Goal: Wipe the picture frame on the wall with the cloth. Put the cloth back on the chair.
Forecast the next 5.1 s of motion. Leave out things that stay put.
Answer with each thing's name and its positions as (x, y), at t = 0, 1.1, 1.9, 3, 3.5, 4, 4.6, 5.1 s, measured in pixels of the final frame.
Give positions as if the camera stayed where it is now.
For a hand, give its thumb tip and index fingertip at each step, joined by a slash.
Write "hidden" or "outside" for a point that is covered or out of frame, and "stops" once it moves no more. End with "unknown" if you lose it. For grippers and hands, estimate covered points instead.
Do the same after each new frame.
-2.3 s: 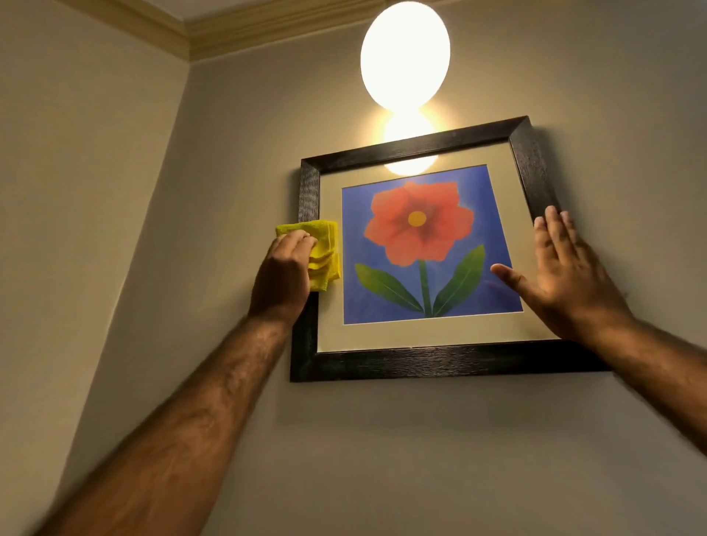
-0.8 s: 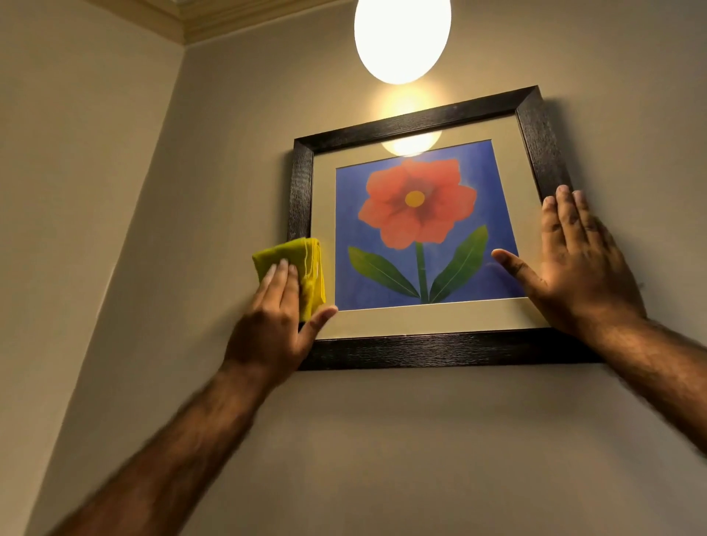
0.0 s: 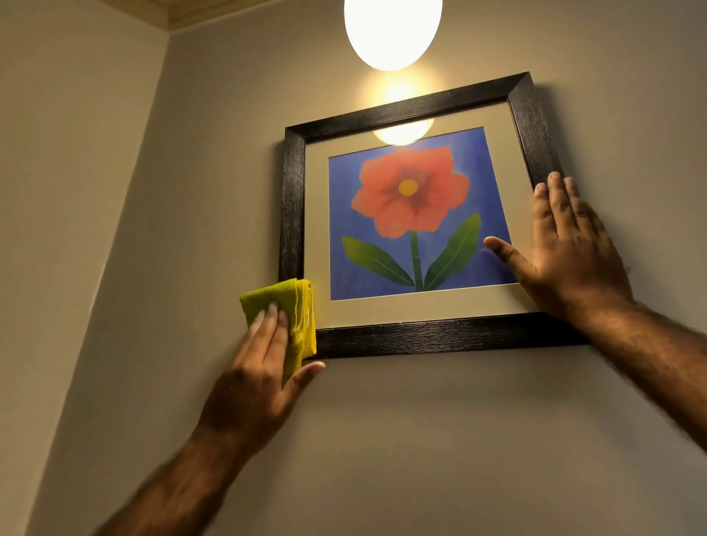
folded yellow cloth: (282, 320) (283, 312) (288, 205) (283, 289) (212, 327) outside hidden hidden
left hand: (319, 359)/(281, 316) (322, 353)/(284, 308) (322, 231)/(287, 201) (271, 279)/(267, 263) (185, 316)/(183, 298) outside unknown
right hand: (493, 239)/(551, 184) (494, 239)/(552, 184) (495, 238)/(553, 182) (504, 236)/(554, 191) (189, 329)/(245, 269) outside unknown

